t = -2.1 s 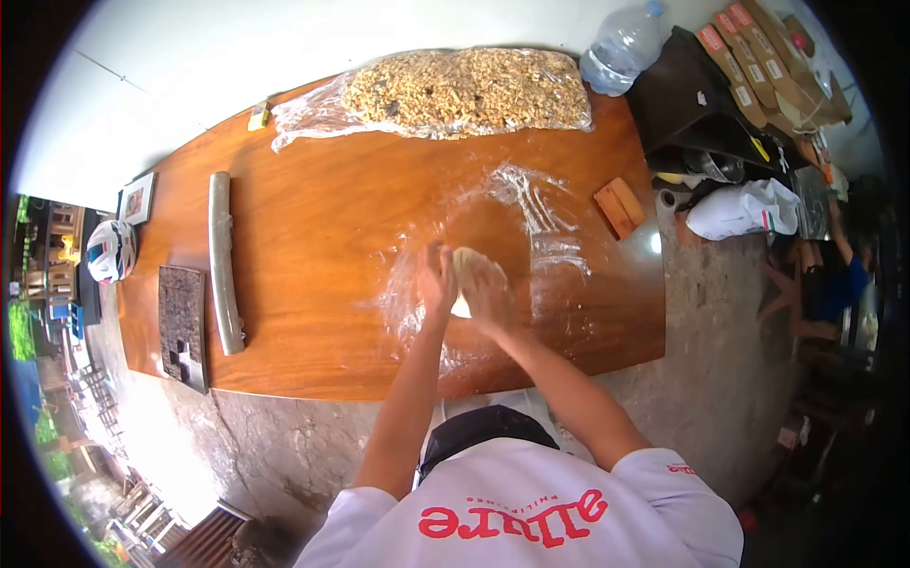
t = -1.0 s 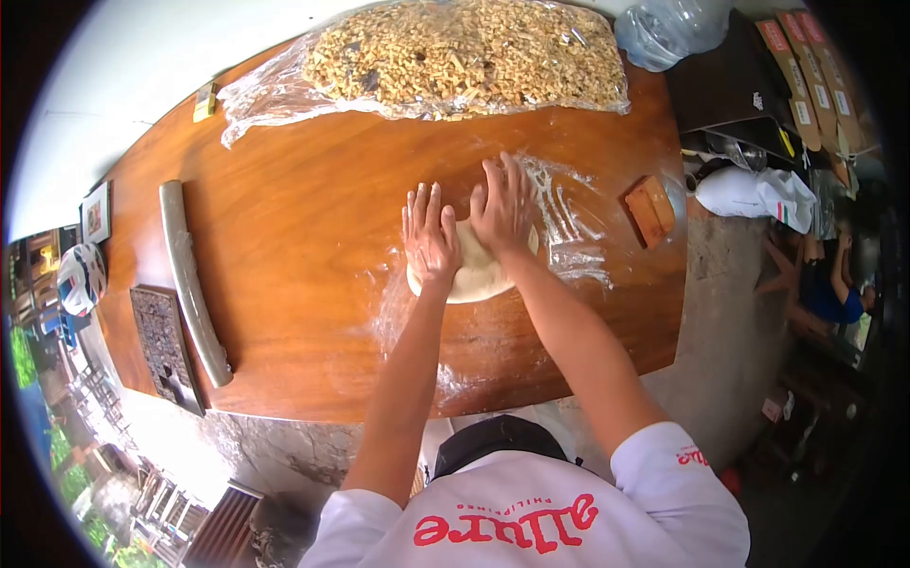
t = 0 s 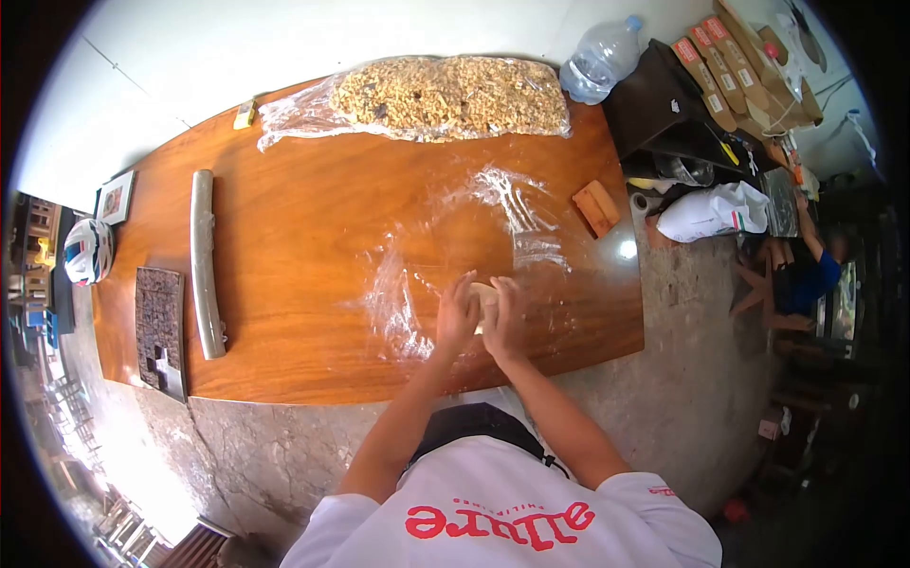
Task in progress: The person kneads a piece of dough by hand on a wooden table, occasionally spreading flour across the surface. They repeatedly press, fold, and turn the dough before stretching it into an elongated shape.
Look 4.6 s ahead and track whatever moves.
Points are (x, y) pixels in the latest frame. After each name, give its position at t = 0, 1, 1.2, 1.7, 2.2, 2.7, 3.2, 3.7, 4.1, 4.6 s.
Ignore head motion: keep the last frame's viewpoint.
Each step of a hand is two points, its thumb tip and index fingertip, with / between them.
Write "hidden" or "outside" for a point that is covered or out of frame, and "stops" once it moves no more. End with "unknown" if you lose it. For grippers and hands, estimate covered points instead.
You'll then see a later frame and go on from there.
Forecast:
pale lump of dough: (482, 305) (481, 243) (472, 263) (479, 317) (471, 284) (483, 241) (468, 291) (469, 326) (463, 272) (473, 251)
left hand: (475, 292)/(471, 277) (465, 246)/(452, 232) (448, 280)/(438, 273) (474, 308)/(470, 294) (467, 271)/(462, 248) (459, 240)/(452, 233) (437, 267)/(429, 258) (474, 339)/(473, 323) (455, 240)/(454, 224) (458, 268)/(446, 258)
right hand: (485, 304)/(488, 283) (488, 179)/(482, 170) (478, 233)/(481, 217) (484, 322)/(490, 300) (472, 273)/(478, 249) (493, 178)/(484, 173) (455, 318)/(453, 297) (471, 337)/(478, 315) (469, 248)/(472, 226) (479, 184)/(475, 175)

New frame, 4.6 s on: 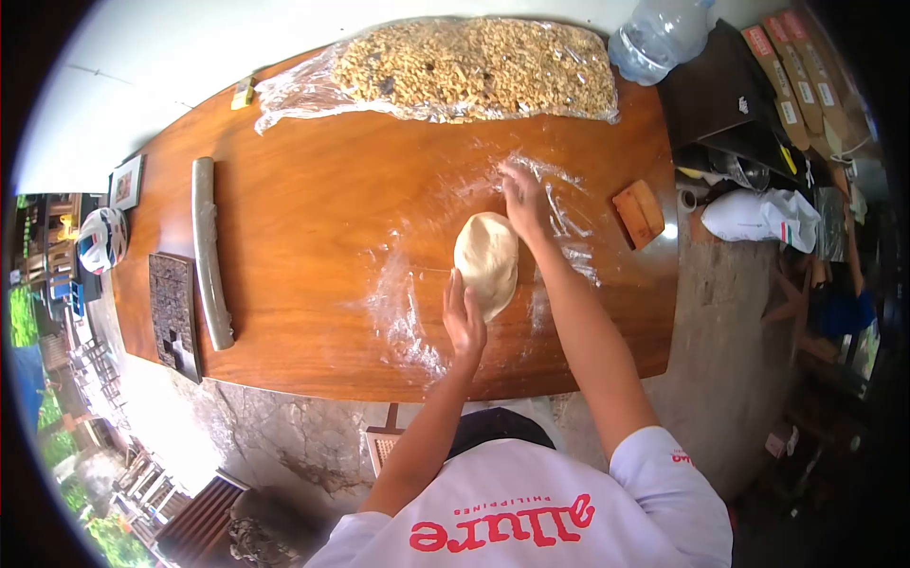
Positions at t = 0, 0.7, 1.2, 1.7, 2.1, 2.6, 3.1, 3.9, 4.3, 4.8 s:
pale lump of dough: (486, 263) (474, 356) (490, 277) (498, 257) (488, 316) (484, 341) (478, 237) (471, 335) (473, 354) (479, 258)
left hand: (465, 284)/(455, 267) (478, 361)/(479, 335) (469, 233)/(464, 210) (474, 278)/(464, 256) (457, 294)/(451, 275) (480, 353)/(478, 331) (454, 196)/(447, 176) (441, 324)/(436, 307) (477, 369)/(478, 346) (458, 196)/(451, 176)
right hand: (499, 182)/(496, 168) (486, 359)/(495, 335) (492, 229)/(500, 203) (523, 181)/(518, 172) (471, 353)/(473, 326) (479, 350)/(487, 324) (483, 174)/(487, 151) (461, 372)/(459, 350) (478, 363)/(485, 336) (477, 191)/(482, 168)

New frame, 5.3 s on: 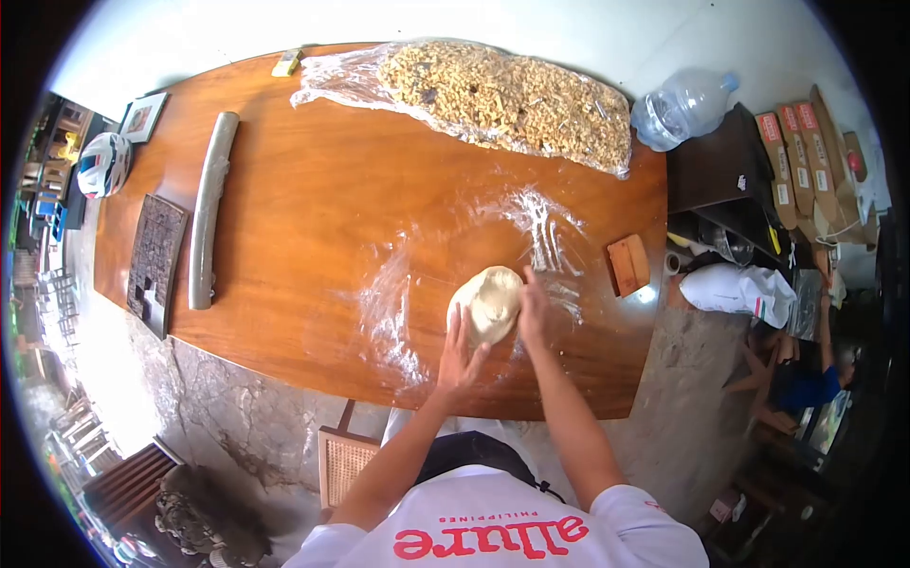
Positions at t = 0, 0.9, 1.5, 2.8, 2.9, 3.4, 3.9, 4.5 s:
pale lump of dough: (486, 305) (464, 338) (489, 261) (471, 336) (476, 314) (500, 293) (484, 317) (454, 352)
left hand: (483, 339)/(465, 306) (462, 346)/(456, 315) (488, 224)/(488, 211) (468, 342)/(469, 314) (479, 291)/(476, 265) (488, 278)/(487, 265) (484, 349)/(480, 326) (398, 355)/(421, 361)
right hand: (520, 280)/(524, 265) (464, 345)/(480, 318) (524, 197)/(524, 187) (477, 331)/(487, 307) (492, 285)/(502, 262) (547, 231)/(546, 213) (530, 250)/(512, 248) (443, 355)/(447, 343)

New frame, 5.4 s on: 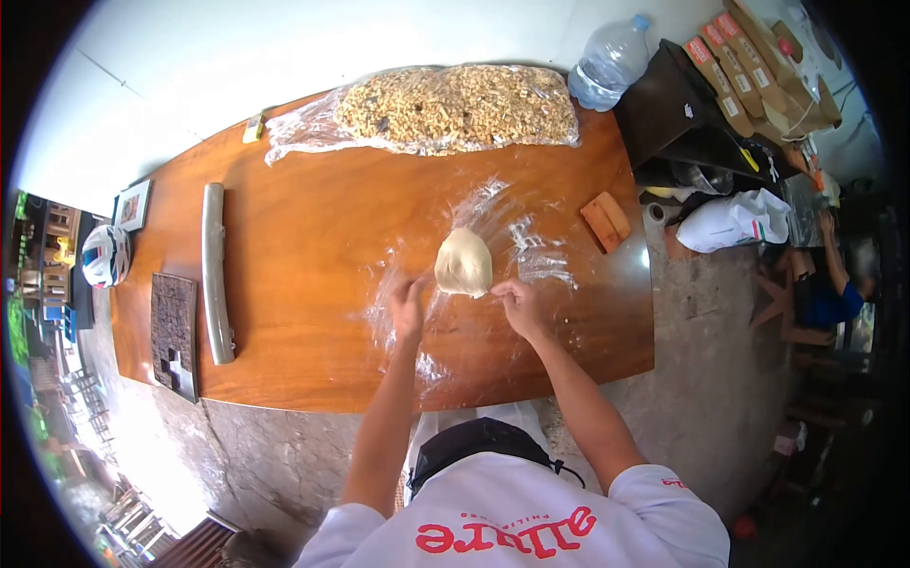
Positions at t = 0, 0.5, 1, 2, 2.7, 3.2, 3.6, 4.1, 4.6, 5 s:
pale lump of dough: (464, 264) (463, 291) (489, 350) (482, 267) (479, 344) (468, 280) (481, 266) (471, 320) (487, 349) (474, 282)
left hand: (423, 281)/(426, 276) (416, 329)/(416, 324) (474, 365)/(465, 345) (466, 268)/(455, 250) (475, 346)/(470, 325) (450, 230)/(444, 215) (454, 251)/(452, 241) (445, 280)/(450, 288) (480, 352)/(481, 330) (453, 250)/(449, 230)
right hand: (497, 289)/(496, 275) (453, 305)/(453, 279) (482, 367)/(494, 344) (505, 203)/(503, 193) (477, 348)/(485, 328) (472, 227)/(477, 209) (497, 171)/(490, 170) (462, 332)/(462, 315) (480, 354)/(484, 343) (472, 248)/(470, 233)

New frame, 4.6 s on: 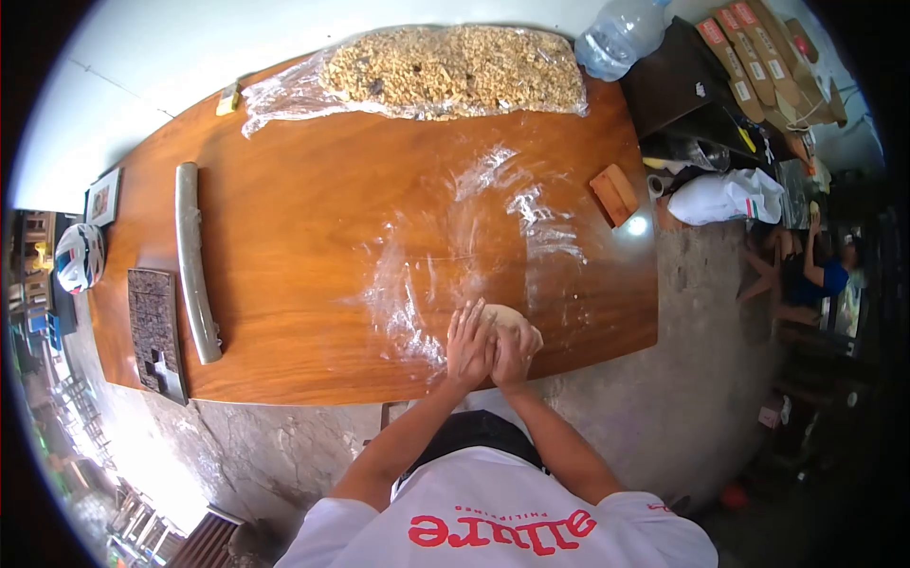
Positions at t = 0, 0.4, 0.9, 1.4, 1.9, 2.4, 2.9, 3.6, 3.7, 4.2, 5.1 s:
pale lump of dough: (499, 331) (483, 257) (498, 215) (485, 291) (513, 322) (528, 228) (509, 217) (491, 294) (488, 304) (486, 281) (482, 249)
left hand: (492, 335)/(493, 311) (460, 224)/(454, 202) (498, 233)/(476, 208) (449, 275)/(441, 263) (533, 329)/(536, 301) (530, 185)/(522, 161) (491, 224)/(459, 204) (468, 271)/(463, 254) (476, 288)/(470, 272) (484, 271)/(478, 249) (463, 268)/(451, 251)
right hand: (493, 336)/(497, 325) (481, 222)/(478, 206) (531, 149)/(520, 146) (476, 312)/(482, 296) (536, 348)/(542, 323) (547, 190)/(564, 170) (458, 185)/(456, 163) (481, 340)/(475, 320) (490, 348)/(483, 331) (493, 266)/(497, 242) (493, 228)/(495, 211)

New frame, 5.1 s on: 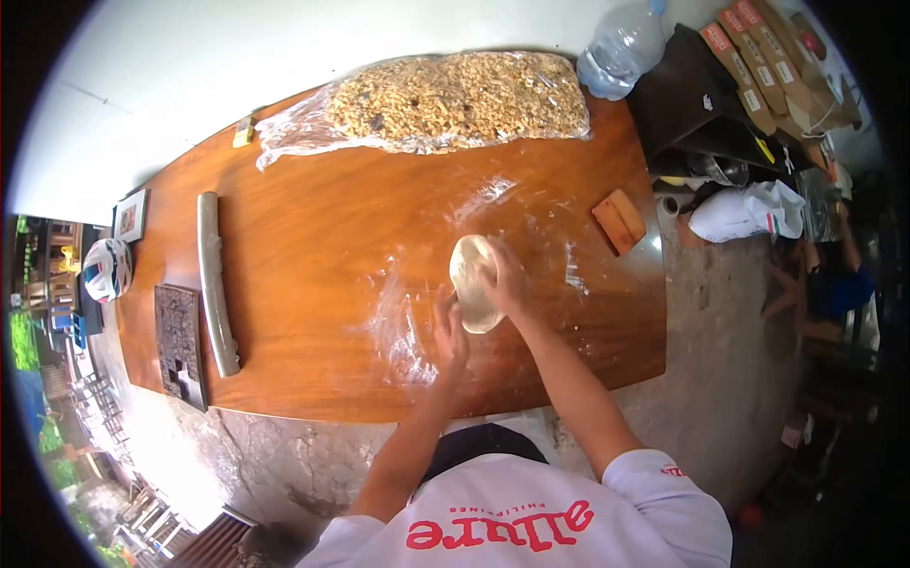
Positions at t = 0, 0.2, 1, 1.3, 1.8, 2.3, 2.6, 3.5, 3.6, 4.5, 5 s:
pale lump of dough: (476, 283) (482, 314) (491, 282) (493, 244) (490, 289) (503, 356) (490, 341) (492, 266) (482, 284) (486, 339) (490, 245)
left hand: (456, 302)/(447, 285) (445, 286)/(446, 276) (466, 243)/(461, 220) (482, 224)/(475, 206) (464, 288)/(451, 281) (495, 349)/(493, 336) (474, 332)/(474, 310) (484, 285)/(473, 268) (466, 302)/(459, 292) (488, 341)/(487, 314) (474, 199)/(462, 177)
right hand: (487, 262)/(489, 246) (481, 343)/(480, 326) (482, 252)/(484, 223) (483, 187)/(482, 171) (495, 277)/(501, 258) (508, 352)/(517, 335) (477, 337)/(484, 313) (514, 219)/(516, 202) (481, 276)/(494, 248) (490, 340)/(497, 316) (493, 186)/(496, 176)

